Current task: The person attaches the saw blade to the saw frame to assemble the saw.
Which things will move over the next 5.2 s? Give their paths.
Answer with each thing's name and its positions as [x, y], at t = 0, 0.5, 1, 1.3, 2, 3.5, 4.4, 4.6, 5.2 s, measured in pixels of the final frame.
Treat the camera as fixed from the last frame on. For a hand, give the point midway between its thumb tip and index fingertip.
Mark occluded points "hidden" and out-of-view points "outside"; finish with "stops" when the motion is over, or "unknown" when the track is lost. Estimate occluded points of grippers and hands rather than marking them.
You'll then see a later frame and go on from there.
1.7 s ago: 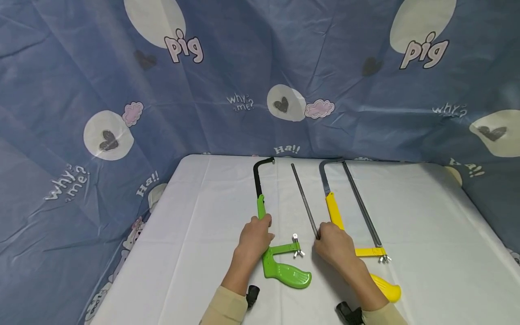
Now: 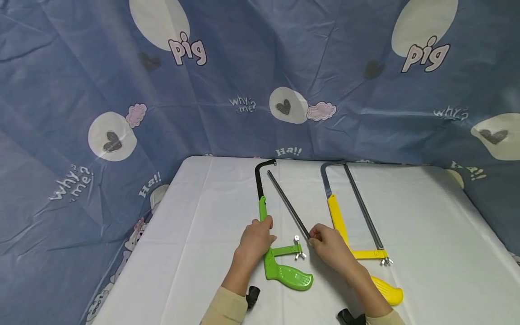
thin metal saw blade: [289, 207] [292, 198] [292, 196] [291, 196] [287, 198] stops
right hand: [305, 240] [304, 229] [302, 225] [301, 226] [293, 230] [291, 232] [298, 236] [301, 241] [300, 259]

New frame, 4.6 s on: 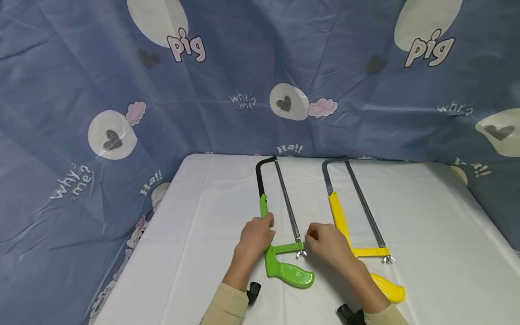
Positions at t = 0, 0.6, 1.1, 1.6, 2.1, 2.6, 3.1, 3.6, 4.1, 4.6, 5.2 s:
right hand: [302, 239] [301, 257] [299, 260] [297, 259] [300, 258] [299, 256] [300, 255] [298, 258] [295, 260] [298, 255] [300, 255]

